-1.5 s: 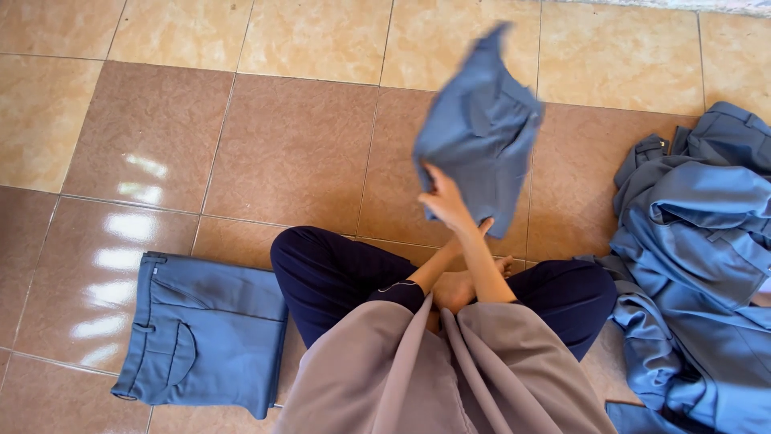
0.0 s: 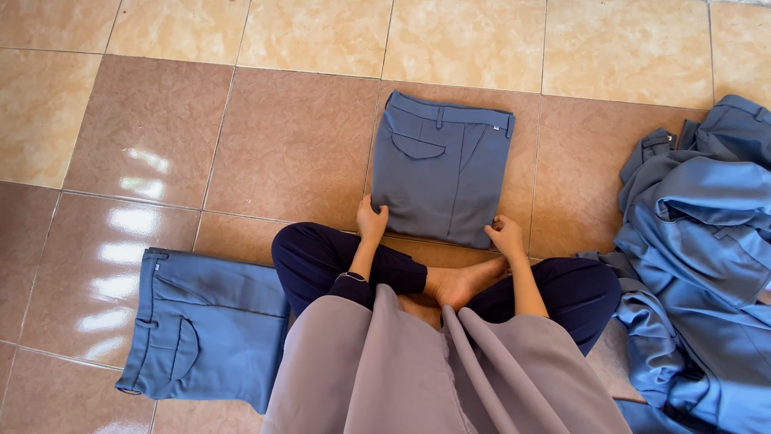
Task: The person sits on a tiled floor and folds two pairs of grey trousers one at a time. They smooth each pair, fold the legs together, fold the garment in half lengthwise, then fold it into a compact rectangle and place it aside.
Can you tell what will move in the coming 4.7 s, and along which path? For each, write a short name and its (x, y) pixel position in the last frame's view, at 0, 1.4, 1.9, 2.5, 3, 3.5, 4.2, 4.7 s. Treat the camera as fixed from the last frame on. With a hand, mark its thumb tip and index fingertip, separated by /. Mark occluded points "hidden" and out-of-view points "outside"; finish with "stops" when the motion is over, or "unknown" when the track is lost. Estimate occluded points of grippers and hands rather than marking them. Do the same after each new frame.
grey-blue trousers: (441, 171) (440, 172) (438, 174) (439, 176) (443, 188) (453, 185) (302, 190) (186, 296)
left hand: (381, 205)/(372, 195) (398, 211)/(383, 208) (381, 191)/(377, 192) (400, 180)/(384, 182) (395, 181)/(385, 184) (397, 163)/(395, 171) (214, 241)/(225, 263) (107, 411)/(130, 418)
right hand: (484, 227)/(492, 220) (470, 220)/(483, 209) (490, 206)/(492, 212) (477, 198)/(488, 197) (487, 196)/(497, 202) (505, 176)/(505, 182) (355, 170)/(361, 165) (215, 251)/(227, 253)

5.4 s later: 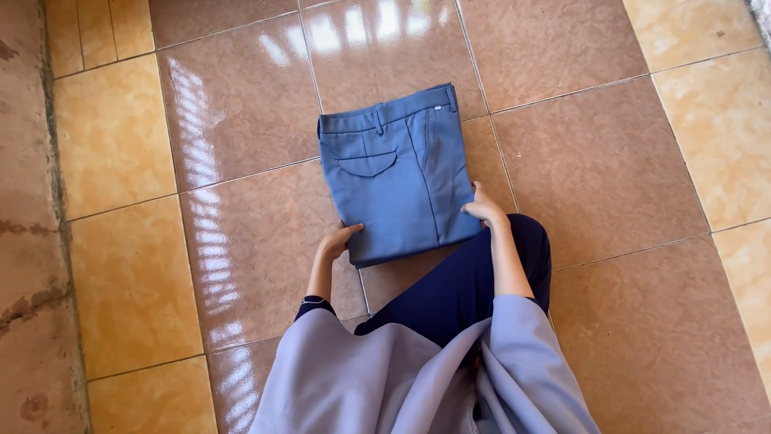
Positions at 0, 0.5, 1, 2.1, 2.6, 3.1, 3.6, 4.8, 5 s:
left hand: (368, 222)/(346, 217) (390, 204)/(355, 174) (399, 200)/(375, 180) (498, 199)/(484, 163) (611, 257)/(614, 215) (700, 384)/(720, 340) outside outside outside
right hand: (454, 211)/(473, 183) (424, 188)/(439, 158) (417, 197)/(425, 169) (514, 195)/(543, 168) (646, 281)/(693, 272) outside outside outside outside

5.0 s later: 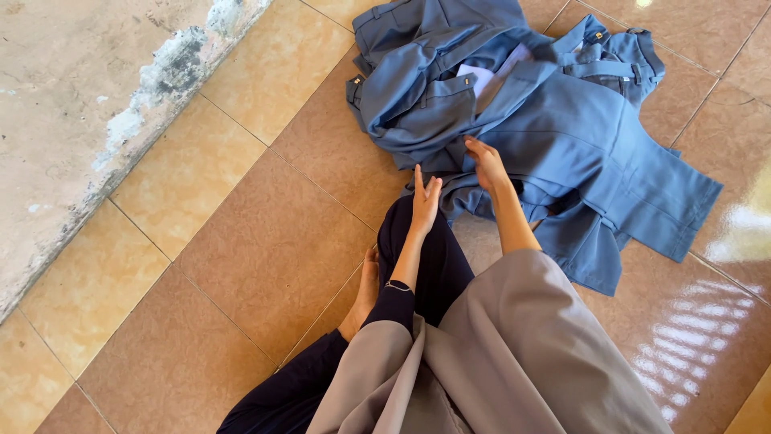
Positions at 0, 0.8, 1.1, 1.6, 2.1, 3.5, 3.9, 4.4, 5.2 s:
grey-blue trousers: (542, 127) (496, 160) (491, 160) (490, 169) (379, 159) (248, 268) (256, 268) (244, 277) (176, 307)
left hand: (439, 180)/(416, 168) (402, 168)/(402, 165) (407, 166)/(406, 162) (403, 175)/(400, 164) (340, 212)/(335, 197) (306, 298)/(291, 297) (232, 309)/(225, 323) (277, 315)/(256, 318) (177, 338)/(173, 337)
right hand: (465, 138)/(465, 133) (478, 212)/(513, 152) (520, 187)/(534, 164) (511, 177)/(525, 146) (429, 173)/(427, 130) (281, 266)/(283, 249) (318, 258)/(313, 254) (250, 257)/(257, 232) (203, 237)/(201, 226)

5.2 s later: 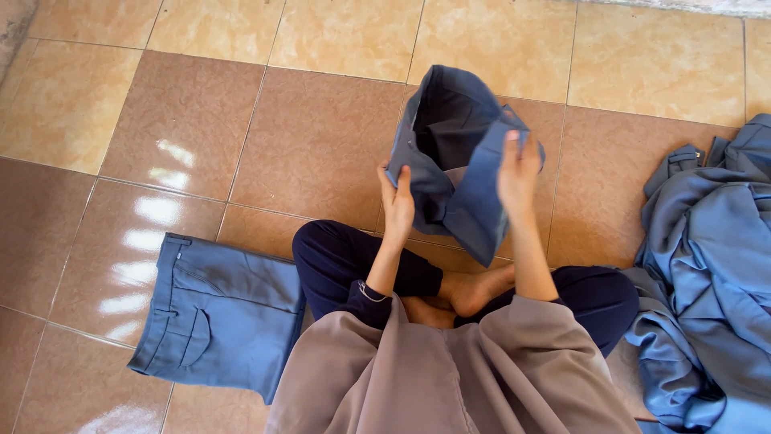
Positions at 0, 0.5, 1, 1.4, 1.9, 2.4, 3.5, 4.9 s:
grey-blue trousers: (464, 163) (466, 172) (448, 166) (439, 168) (434, 164) (427, 173) (477, 160) (392, 152)
left hand: (405, 165)/(395, 158) (413, 168)/(404, 161) (362, 148)/(352, 147) (363, 157)/(351, 153) (325, 158)/(298, 154) (323, 159)/(298, 153) (307, 162)/(285, 164) (403, 221)/(406, 188)
right hand: (514, 136)/(518, 125) (421, 207)/(426, 157) (489, 213)/(497, 218) (506, 199)/(506, 190) (500, 205)/(501, 184) (480, 230)/(491, 221) (526, 215)/(528, 217) (503, 226)/(516, 230)

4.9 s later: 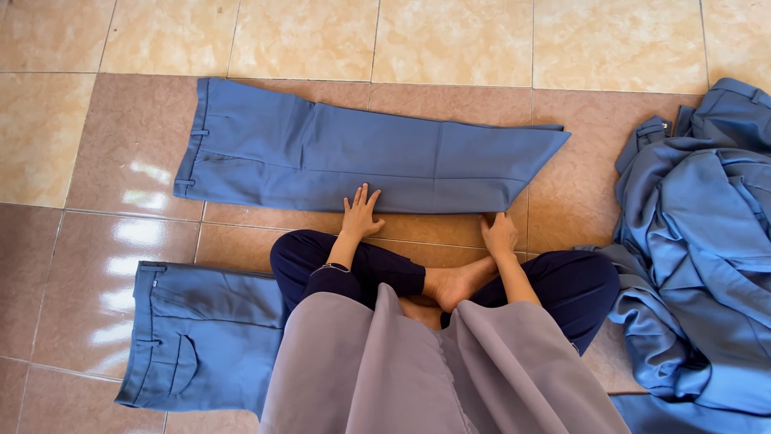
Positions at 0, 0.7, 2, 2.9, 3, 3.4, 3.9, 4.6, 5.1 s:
left hand: (381, 223)/(380, 189) (377, 213)/(383, 191) (353, 203)/(353, 181) (365, 217)/(362, 198) (365, 217)/(362, 199) (365, 218)/(361, 200) (379, 222)/(372, 199) (422, 203)/(423, 198) (444, 204)/(441, 206)
right hand: (480, 216)/(494, 219) (492, 182)/(492, 180) (535, 198)/(542, 213) (548, 204)/(553, 200) (546, 205)/(551, 206) (548, 212)/(549, 213) (594, 212)/(600, 213) (480, 209)/(485, 206) (442, 217)/(444, 214)

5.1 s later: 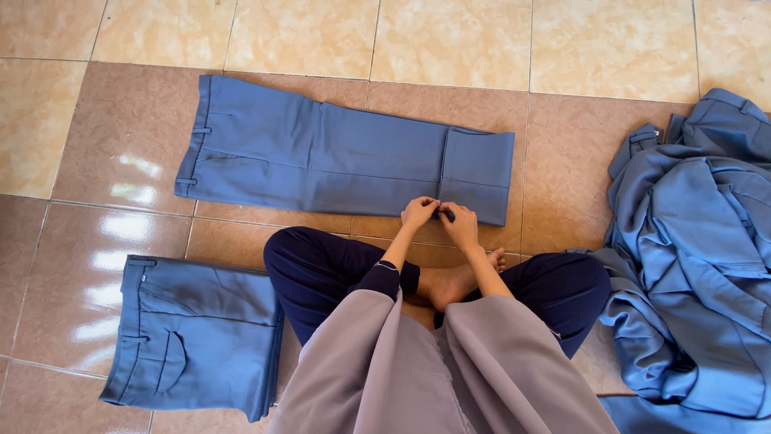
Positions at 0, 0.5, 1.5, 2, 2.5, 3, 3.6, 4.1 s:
grey-blue trousers: (349, 154) (335, 152) (324, 147) (453, 163) (456, 166) (433, 163) (421, 163) (409, 159)
left hand: (441, 200)/(438, 202) (369, 176)/(369, 177) (342, 190)/(322, 173) (359, 196)/(336, 172) (368, 197)/(344, 174) (381, 203)/(372, 179) (455, 198)/(450, 188) (384, 172)/(383, 159)
right hand: (438, 213)/(441, 210) (475, 206)/(488, 200) (445, 200)/(449, 199) (598, 201)/(606, 204) (551, 190)/(558, 186) (480, 203)/(482, 196) (452, 218)/(453, 210) (459, 213)/(470, 191)

